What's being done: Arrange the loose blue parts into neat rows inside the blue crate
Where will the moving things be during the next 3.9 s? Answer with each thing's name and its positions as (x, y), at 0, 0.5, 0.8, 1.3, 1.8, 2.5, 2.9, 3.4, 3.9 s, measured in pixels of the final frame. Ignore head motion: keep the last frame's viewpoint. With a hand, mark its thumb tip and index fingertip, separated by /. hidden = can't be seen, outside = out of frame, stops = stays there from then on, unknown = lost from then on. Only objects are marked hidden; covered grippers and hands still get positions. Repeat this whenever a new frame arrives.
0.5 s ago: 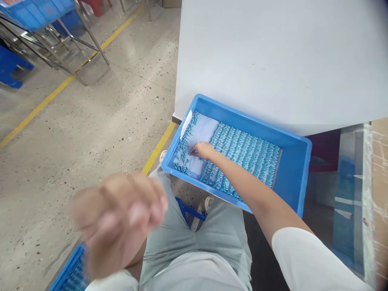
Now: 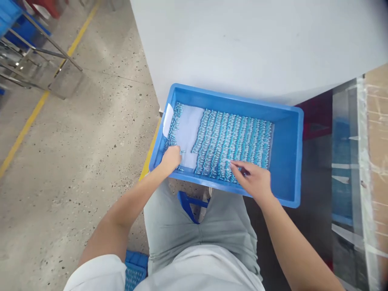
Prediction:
small blue part: (241, 170) (249, 201) (242, 201) (241, 202) (241, 202) (241, 201) (240, 200) (237, 200) (233, 196)
small blue part: hidden hidden (189, 154) (190, 157) (192, 157) (193, 162) (193, 164) (194, 166) hidden
left hand: (179, 156)/(180, 153) (182, 154)/(183, 153) (188, 155)/(188, 154) (189, 160)/(188, 156) (192, 157)/(189, 155) (191, 164)/(191, 163) (191, 167)/(190, 165) (192, 169)/(191, 168) (125, 185)/(123, 191)
right hand: (232, 165)/(230, 163) (242, 194)/(239, 192) (235, 195)/(233, 192) (235, 195)/(233, 193) (235, 196)/(231, 193) (234, 196)/(231, 193) (233, 195)/(231, 192) (231, 195)/(229, 192) (227, 190)/(223, 187)

